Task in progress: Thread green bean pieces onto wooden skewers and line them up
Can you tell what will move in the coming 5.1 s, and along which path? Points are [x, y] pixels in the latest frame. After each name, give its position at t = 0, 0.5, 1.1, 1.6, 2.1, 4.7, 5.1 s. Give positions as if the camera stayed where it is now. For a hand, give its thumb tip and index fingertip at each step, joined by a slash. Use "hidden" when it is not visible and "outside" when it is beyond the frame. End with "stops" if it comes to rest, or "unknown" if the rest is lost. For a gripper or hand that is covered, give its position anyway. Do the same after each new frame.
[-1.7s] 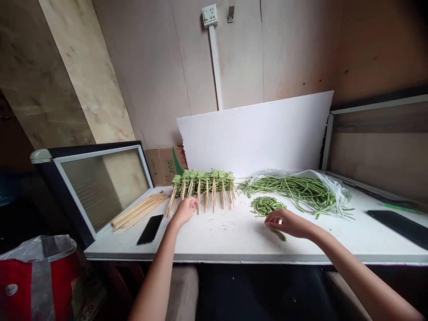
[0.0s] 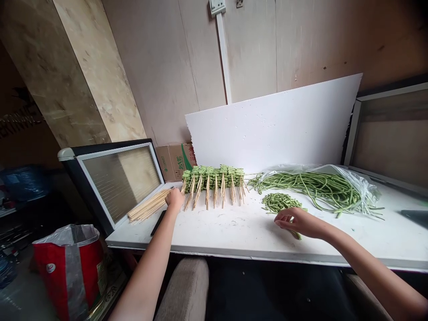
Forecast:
left hand: [182, 194]/[179, 195] [178, 193]/[177, 194] [180, 193]/[178, 194] [180, 192]/[179, 196] [180, 189]/[179, 195] [146, 218]/[143, 220] [173, 201]/[172, 208]
right hand: [274, 221]/[278, 226] [274, 222]/[277, 227] [274, 221]/[278, 226] [275, 222]/[277, 227] [274, 222]/[278, 227] [291, 206]/[291, 208] [293, 235]/[299, 235]

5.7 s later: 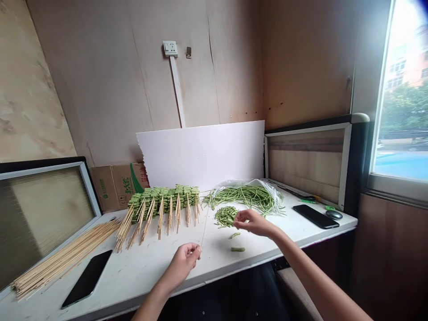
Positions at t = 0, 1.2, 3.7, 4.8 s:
wooden skewer: [204, 228] [201, 226] [209, 235] [203, 233]
green bean piece: [236, 220] [233, 221] [229, 205] [219, 211]
left hand: [203, 246]/[199, 256] [198, 251]/[196, 258] [200, 250]/[202, 254] [184, 248]/[190, 250]
right hand: [233, 224]/[235, 227] [231, 223]/[232, 222] [233, 204]/[227, 205] [225, 212]/[222, 211]

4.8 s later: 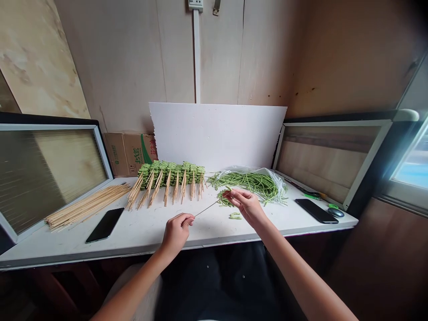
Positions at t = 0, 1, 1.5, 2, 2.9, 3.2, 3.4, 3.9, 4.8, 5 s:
green bean piece: [227, 190] [217, 197] [217, 201] [216, 201] [219, 204] [220, 205] [220, 205] [219, 207] [218, 205] [218, 203]
green bean piece: [235, 218] hidden hidden [236, 216] [238, 190] [238, 190] [238, 190] [235, 193] stops
left hand: [190, 217]/[194, 220] [193, 217]/[195, 222] [195, 219]/[196, 227] [194, 218]/[196, 225] [197, 220]/[198, 228] [197, 220]/[198, 228] [197, 221]/[198, 229] [196, 222]/[198, 230] [192, 221]/[195, 227] [194, 218]/[196, 225]
right hand: [233, 191]/[230, 191] [220, 199]/[219, 200] [219, 202]/[218, 204] [233, 215]/[234, 214] [242, 191]/[236, 193] [242, 190]/[235, 192] [241, 191]/[235, 192] [239, 193]/[234, 195] [235, 193]/[231, 196] [237, 190]/[233, 193]

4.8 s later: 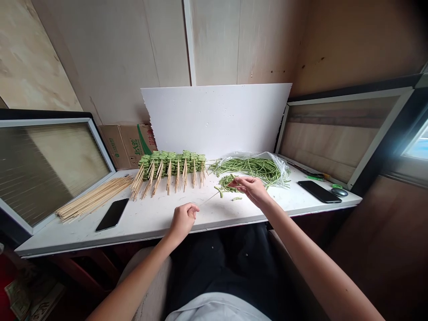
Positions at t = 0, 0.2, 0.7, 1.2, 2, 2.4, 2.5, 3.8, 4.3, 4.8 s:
green bean piece: [233, 178] [235, 176] [234, 177] [221, 185] [218, 185] [215, 187] [215, 188] [219, 192] stops
green bean piece: [237, 198] [237, 198] [237, 198] [237, 198] [236, 198] [235, 199] [237, 198] [234, 186] stops
right hand: [236, 178]/[233, 181] [237, 175]/[234, 178] [236, 175]/[233, 178] [223, 184]/[223, 186] [220, 191]/[220, 186] [237, 196]/[235, 197] [237, 198]/[235, 199] [236, 183]/[233, 183] stops

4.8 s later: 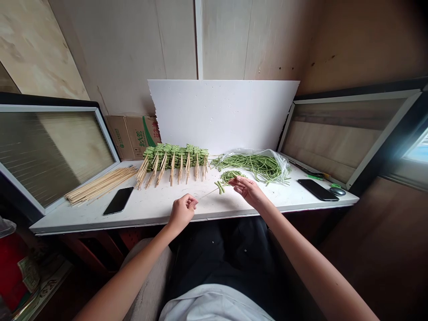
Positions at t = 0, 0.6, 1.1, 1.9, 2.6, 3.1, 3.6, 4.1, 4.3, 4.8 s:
green bean piece: [235, 179] [235, 180] [235, 180] [233, 180] [227, 183] [225, 183] [222, 186] stops
right hand: [238, 178]/[234, 178] [238, 177]/[234, 178] [238, 178]/[234, 179] [237, 177]/[233, 178] [233, 179]/[230, 181] [232, 180]/[229, 182] [225, 186]/[222, 186] [223, 188]/[221, 190] stops

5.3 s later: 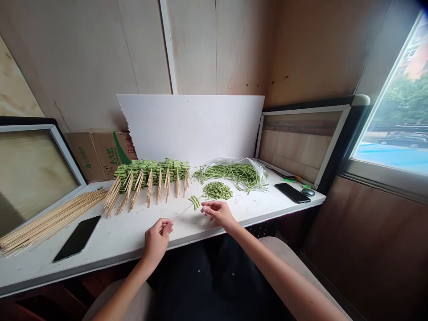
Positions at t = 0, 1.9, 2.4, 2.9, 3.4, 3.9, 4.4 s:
wooden skewer: [187, 208] hidden hidden hidden [176, 209] [172, 216] [174, 216]
green bean piece: [193, 203] hidden hidden hidden [183, 207] [178, 215] [180, 215]
green bean piece: [195, 202] hidden hidden hidden [185, 206] [180, 213] [182, 213]
green bean piece: [197, 201] hidden hidden hidden [186, 204] [183, 212] [184, 212]
long green bean: hidden hidden hidden hidden [227, 164] [202, 169] [209, 179]

